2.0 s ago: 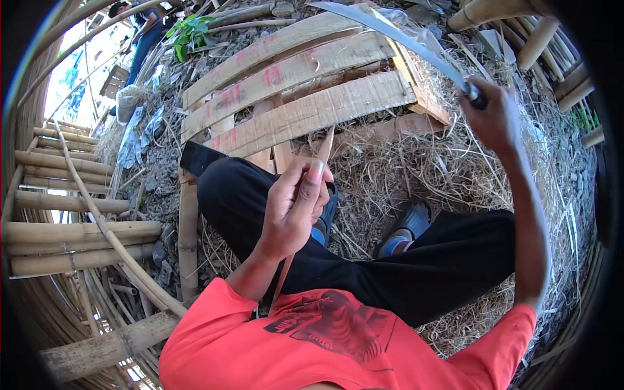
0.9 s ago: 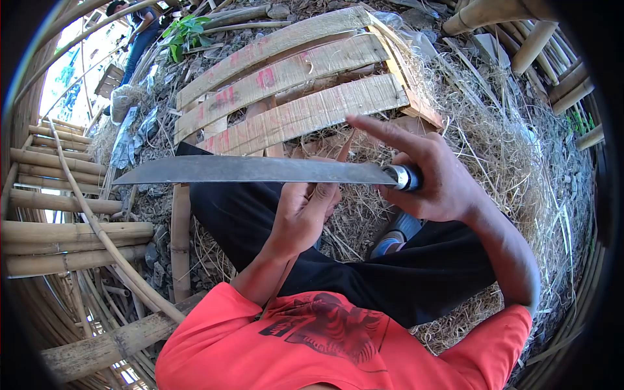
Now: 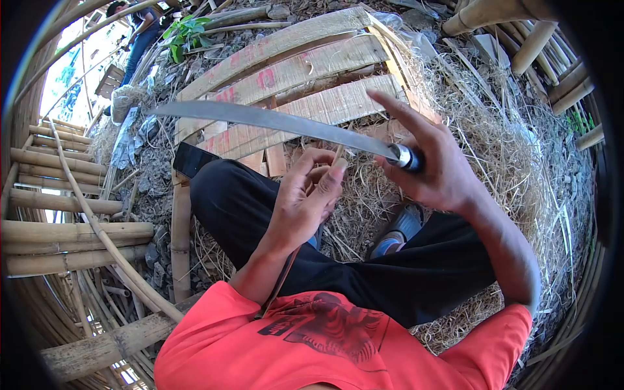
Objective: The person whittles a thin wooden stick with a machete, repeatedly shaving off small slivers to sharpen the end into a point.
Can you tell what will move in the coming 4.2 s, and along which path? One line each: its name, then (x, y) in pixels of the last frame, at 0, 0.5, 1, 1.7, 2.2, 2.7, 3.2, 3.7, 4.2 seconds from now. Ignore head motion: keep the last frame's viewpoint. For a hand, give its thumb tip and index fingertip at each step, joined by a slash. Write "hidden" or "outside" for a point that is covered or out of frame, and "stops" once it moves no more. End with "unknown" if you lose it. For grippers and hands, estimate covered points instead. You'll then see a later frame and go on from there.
machete with black handle: (302, 126) (313, 164) (322, 154) (424, 50) (310, 151) (325, 142) (329, 130) (327, 158) (338, 149)
thin pointed wooden stick: (310, 219) (315, 232) (309, 217) (305, 216) (306, 215) (316, 203) (313, 210) (316, 210) (311, 218)
left hand: (336, 164)/(344, 167) (345, 189)/(352, 196) (329, 171)/(345, 179) (316, 181)/(328, 194) (318, 162)/(338, 172) (337, 167)/(341, 167) (332, 166)/(342, 172) (328, 178)/(332, 192) (325, 173)/(342, 188)
right hand: (395, 169)/(378, 113) (400, 157)/(400, 150) (417, 162)/(423, 155) (463, 93)/(463, 96) (399, 156)/(406, 149) (416, 130)/(419, 130) (414, 136)/(422, 134) (416, 131)/(419, 136) (427, 144)/(431, 139)

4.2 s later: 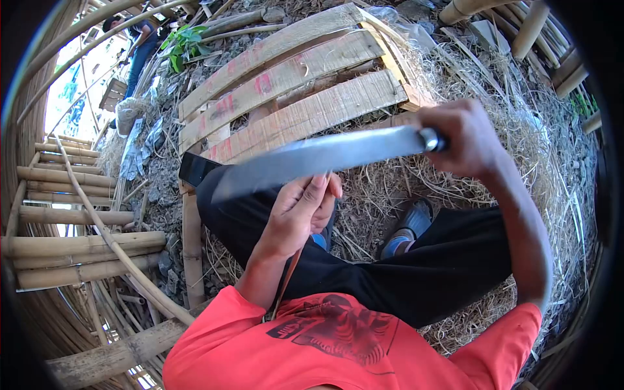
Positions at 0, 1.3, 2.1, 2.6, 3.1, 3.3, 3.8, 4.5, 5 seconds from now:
machete with black handle: (333, 152) (311, 201) (327, 129) (357, 86) (309, 169) (306, 197) (346, 121) (445, 34) (307, 179)
thin pointed wooden stick: (308, 224) (316, 228) (300, 218) (308, 214) (314, 228) (319, 228) (307, 221) (297, 231) (306, 228)
left hand: (319, 178)/(338, 192) (328, 195)/(336, 197) (309, 169)/(332, 164) (316, 184)/(323, 171) (334, 188)/(337, 170) (340, 196)/(344, 185) (328, 189)/(327, 171) (308, 219)/(306, 192) (321, 193)/(329, 178)
right hand: (425, 140)/(429, 135) (394, 161)/(400, 151) (406, 133)/(413, 133) (433, 113)/(428, 117) (408, 161)/(409, 153) (399, 170)/(398, 159) (431, 129)/(429, 126) (481, 69)/(488, 81) (397, 167)/(396, 156)

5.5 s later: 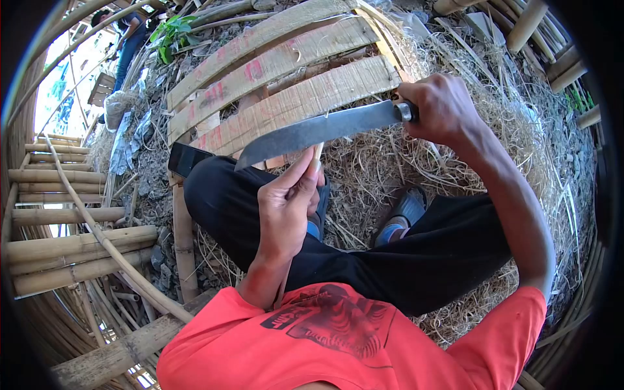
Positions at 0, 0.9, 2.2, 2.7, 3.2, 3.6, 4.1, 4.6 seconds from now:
machete with black handle: (330, 126) (307, 164) (344, 91) (310, 166) (305, 148) (295, 186) (310, 141) (318, 168)
thin pointed wooden stick: (302, 210) (308, 219) (298, 207) (303, 222) (299, 216) (306, 224) (300, 213) (306, 216)
left hand: (313, 172)/(311, 144) (320, 193)/(318, 168) (309, 179)/(322, 170) (314, 190)/(323, 180) (304, 176)/(324, 177) (312, 190)/(324, 186) (305, 166)/(320, 178) (310, 182)/(318, 191)
right hand: (419, 107)/(415, 110) (391, 139)/(395, 132) (425, 110)/(427, 107) (399, 134)/(400, 127) (402, 136)/(403, 129) (382, 154)/(384, 145) (404, 131)/(404, 125) (399, 130)/(402, 127)

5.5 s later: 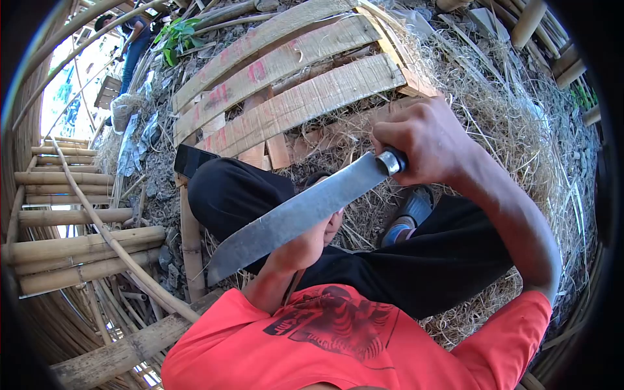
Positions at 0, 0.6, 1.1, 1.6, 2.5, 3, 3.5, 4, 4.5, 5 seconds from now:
machete with black handle: (310, 207) (331, 95) (323, 148) (313, 118) (367, 51) (297, 216) (469, 21) (294, 176) (410, 26) (300, 178)
thin pointed wooden stick: (320, 229) (304, 206) (307, 216) (303, 211) (300, 214) (310, 236) (276, 219) (304, 215) (286, 207) (323, 211)
left hand: (333, 194)/(340, 212) (303, 165)/(321, 182) (303, 170)/(319, 189) (298, 175)/(315, 194) (308, 185)/(324, 198) (319, 202)/(326, 214) (275, 176)/(287, 192) (307, 173)/(327, 185) (284, 172)/(300, 186) (326, 175)/(344, 185)
right hand: (394, 155)/(398, 144) (414, 111)/(420, 113) (408, 124)/(406, 120) (406, 122)/(410, 120) (433, 79)/(439, 85) (388, 160)/(387, 152) (478, 47)/(485, 55) (386, 158)/(388, 147) (451, 58)/(456, 62) (392, 162)/(395, 150)

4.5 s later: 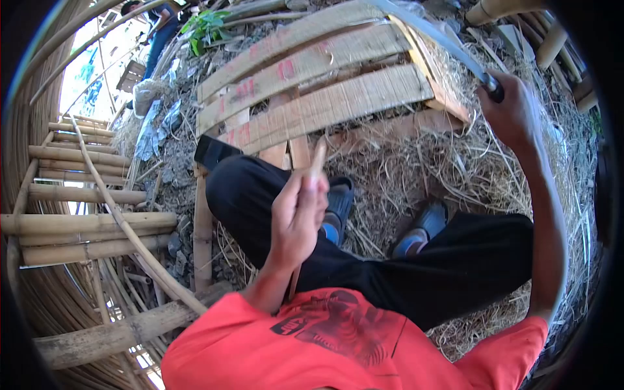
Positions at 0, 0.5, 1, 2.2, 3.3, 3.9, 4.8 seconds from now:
machete with black handle: (444, 41) (325, 183) (471, 53) (323, 120) (332, 94) (332, 80) (329, 83)
thin pointed wooden stick: (308, 210) (345, 218) (311, 217) (339, 213) stops
left hand: (310, 176)/(324, 191) (352, 183)/(368, 194) (303, 179)/(326, 195) (346, 178)/(364, 189) (347, 178)/(362, 186) (353, 177)/(358, 182) (357, 182)/(359, 183)
right hand: (481, 78)/(486, 81) (416, 176)/(420, 165) (492, 84)/(497, 89) (411, 178)/(376, 132) (411, 183)/(379, 145) (411, 182)/(380, 131) (408, 184)/(378, 134)

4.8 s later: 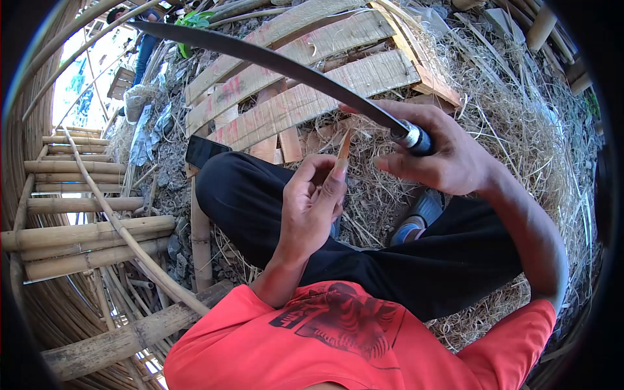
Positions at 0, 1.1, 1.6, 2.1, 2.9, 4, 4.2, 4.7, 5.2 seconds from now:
machete with black handle: (302, 71) (396, 31) (306, 186) (467, 1) outside (413, 28) (339, 57) (335, 93) outside
thin pointed wooden stick: (323, 205) (346, 189) (339, 197) (296, 195) (322, 186) (341, 104) (348, 100) (352, 112) (337, 108)
left hand: (341, 170)/(344, 171) (349, 190)/(359, 191) (338, 187)/(350, 205) (298, 182)/(308, 196) (319, 186)/(330, 197) (341, 105)/(364, 122) (346, 104)/(364, 121) (350, 113)/(362, 132) (322, 107)/(335, 134)
right hand: (392, 168)/(358, 119) (387, 102)/(391, 115) (396, 170)/(403, 156) (513, 47)/(511, 51) (490, 40)/(495, 49) (422, 60)/(427, 59) (422, 79)/(420, 67) (417, 96)/(425, 87) (501, 26)/(506, 36)

